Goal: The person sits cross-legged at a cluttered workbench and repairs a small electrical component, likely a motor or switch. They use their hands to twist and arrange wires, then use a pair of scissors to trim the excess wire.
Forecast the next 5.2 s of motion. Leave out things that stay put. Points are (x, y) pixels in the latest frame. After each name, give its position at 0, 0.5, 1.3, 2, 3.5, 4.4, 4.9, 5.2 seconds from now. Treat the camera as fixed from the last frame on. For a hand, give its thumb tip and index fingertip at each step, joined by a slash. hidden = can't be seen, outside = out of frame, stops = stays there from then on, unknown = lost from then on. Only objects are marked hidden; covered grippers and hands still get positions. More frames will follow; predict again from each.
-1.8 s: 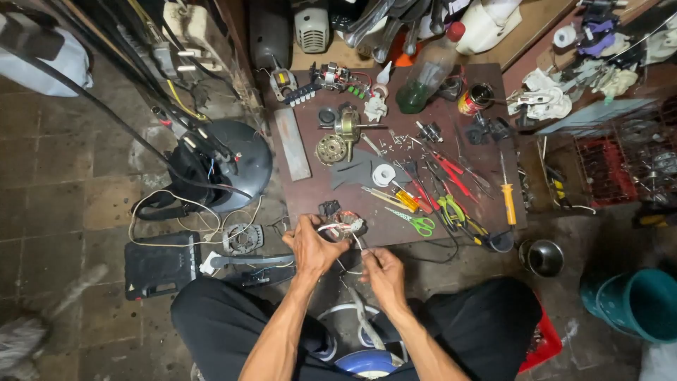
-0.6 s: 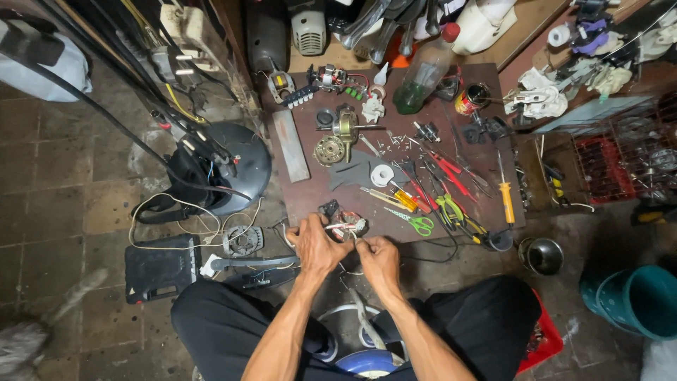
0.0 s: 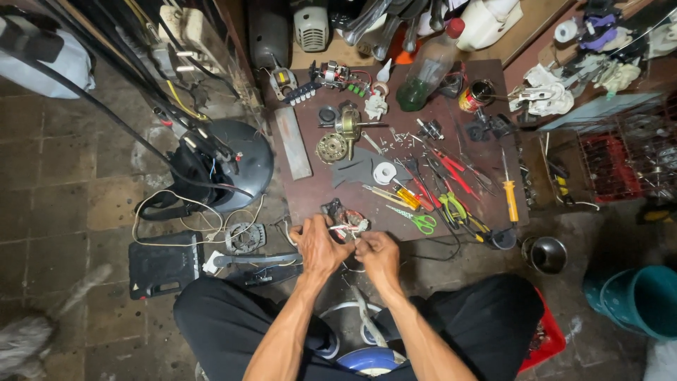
white lacing string: (354, 237) (362, 229) (359, 228) (349, 257) (356, 221) (359, 219) (345, 253) (342, 248)
left hand: (352, 244)/(329, 227) (355, 243)/(336, 227) (358, 241)/(341, 226) (349, 248)/(328, 231) (329, 253)/(320, 232) (339, 255)/(338, 261) (341, 258)/(346, 262) (343, 254)/(345, 263)
right hand: (359, 241)/(363, 235) (363, 234)/(368, 226) (367, 231)/(369, 227) (352, 243)/(354, 239) (385, 202)/(380, 204) (371, 213)/(376, 211) (351, 267)/(347, 258) (343, 276)/(344, 251)

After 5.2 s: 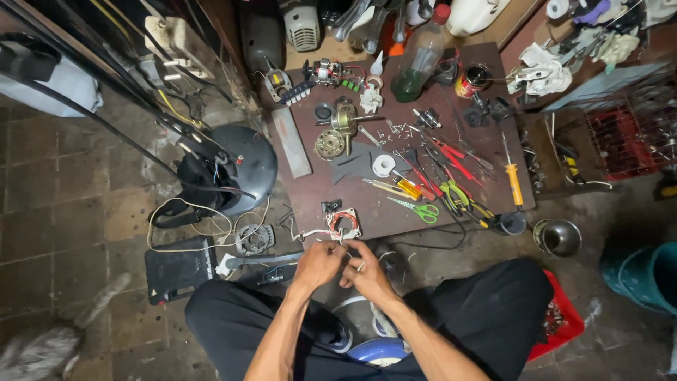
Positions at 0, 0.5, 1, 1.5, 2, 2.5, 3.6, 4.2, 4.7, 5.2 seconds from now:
white lacing string: (343, 242) (343, 245) (341, 248) (343, 248) (344, 245) (347, 245) (349, 249) (361, 248) (355, 258) (342, 251)
left hand: (342, 248)/(346, 256) (348, 254)/(342, 236) (339, 256)/(334, 256) (343, 248)/(341, 246) (345, 251)/(343, 245) (354, 254)/(351, 249) (326, 223)/(329, 228) (352, 237)/(346, 222) (347, 228)/(347, 226) (336, 235)/(341, 234)
right hand: (345, 269)/(346, 245) (347, 256)/(343, 250) (341, 256)/(343, 250) (344, 258)/(345, 253) (348, 242)/(342, 251) (351, 247)/(351, 247) (354, 259)/(356, 258) (357, 256)/(359, 255) (360, 255)/(361, 250) (339, 256)/(341, 252)

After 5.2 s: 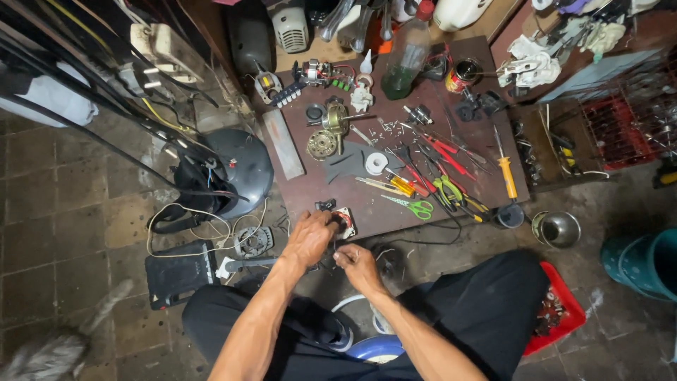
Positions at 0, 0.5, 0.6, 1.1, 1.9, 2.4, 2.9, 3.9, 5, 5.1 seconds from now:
white lacing string: (337, 250) (334, 249) (334, 249) (335, 252) (338, 247) (338, 251) (352, 260) (366, 220) (338, 248) (337, 248)
left hand: (329, 234)/(334, 234) (332, 227)/(331, 229) (331, 228)/(329, 229) (336, 218)/(331, 237) (342, 215)/(342, 217) (331, 239)/(336, 238) (322, 248)/(331, 240) (327, 226)/(336, 205) (325, 231)/(335, 214) (323, 230)/(334, 214)
right hand: (334, 255)/(336, 251) (336, 259)/(332, 257) (336, 258)/(333, 256) (331, 259)/(337, 257) (333, 253)/(332, 253) (341, 260)/(342, 254) (361, 251)/(358, 252) (381, 218)/(377, 211) (338, 249)/(342, 254) (337, 249)/(340, 253)

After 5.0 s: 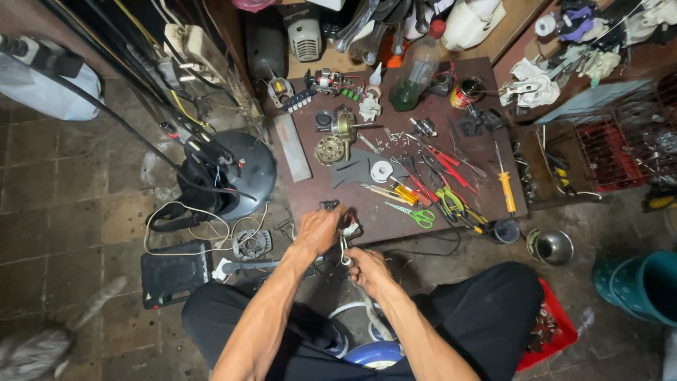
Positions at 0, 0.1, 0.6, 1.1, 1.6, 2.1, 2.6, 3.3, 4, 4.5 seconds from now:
left hand: (332, 232)/(343, 217) (331, 232)/(342, 217) (330, 243)/(339, 230) (338, 252)/(336, 246) (338, 259)/(326, 254) (342, 260)/(330, 253) (338, 251)/(330, 250) (336, 257)/(327, 252) (340, 255)/(323, 255) (343, 267)/(331, 255)
right hand: (345, 251)/(348, 257) (344, 251)/(346, 256) (341, 249)/(343, 251) (340, 252)/(343, 252) (342, 231)/(339, 232) (344, 235)/(343, 233) (358, 231)/(360, 224) (342, 251)/(338, 250) (347, 256)/(345, 245) (342, 252)/(342, 254)

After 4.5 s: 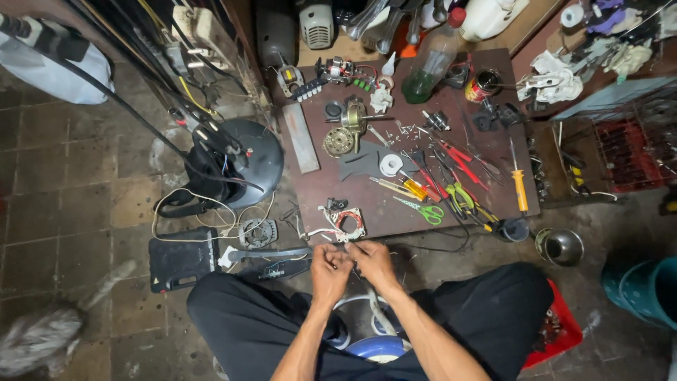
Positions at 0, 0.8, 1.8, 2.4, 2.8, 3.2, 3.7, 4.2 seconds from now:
left hand: (349, 262)/(337, 249) (336, 256)/(345, 238) (348, 252)/(344, 247) (347, 247)/(343, 247) (346, 246)/(341, 247) (344, 247)/(339, 244) (345, 249)/(345, 242) (346, 246)/(344, 241)
right hand: (347, 246)/(348, 249) (346, 251)/(351, 246) (352, 238)/(348, 233) (353, 234)/(351, 233) (351, 240)/(351, 234) (345, 233)/(351, 229) (348, 235)/(346, 228) (351, 232)/(349, 224)

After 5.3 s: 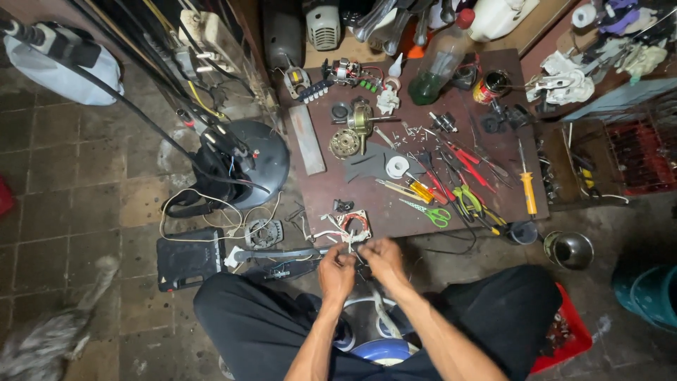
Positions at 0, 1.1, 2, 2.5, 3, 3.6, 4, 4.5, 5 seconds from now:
left hand: (350, 258)/(346, 247) (354, 241)/(354, 235) (351, 244)/(353, 243) (345, 251)/(356, 238) (350, 259)/(353, 237) (350, 251)/(353, 235) (351, 245)/(352, 237) (350, 242)/(352, 243) (349, 246)/(349, 249)
right hand: (360, 248)/(366, 249) (359, 254)/(353, 247) (357, 265)/(355, 255) (357, 264)/(352, 263) (363, 261)/(357, 261) (356, 246)/(353, 255) (352, 253)/(350, 259) (365, 223)/(363, 220) (357, 223)/(357, 226)

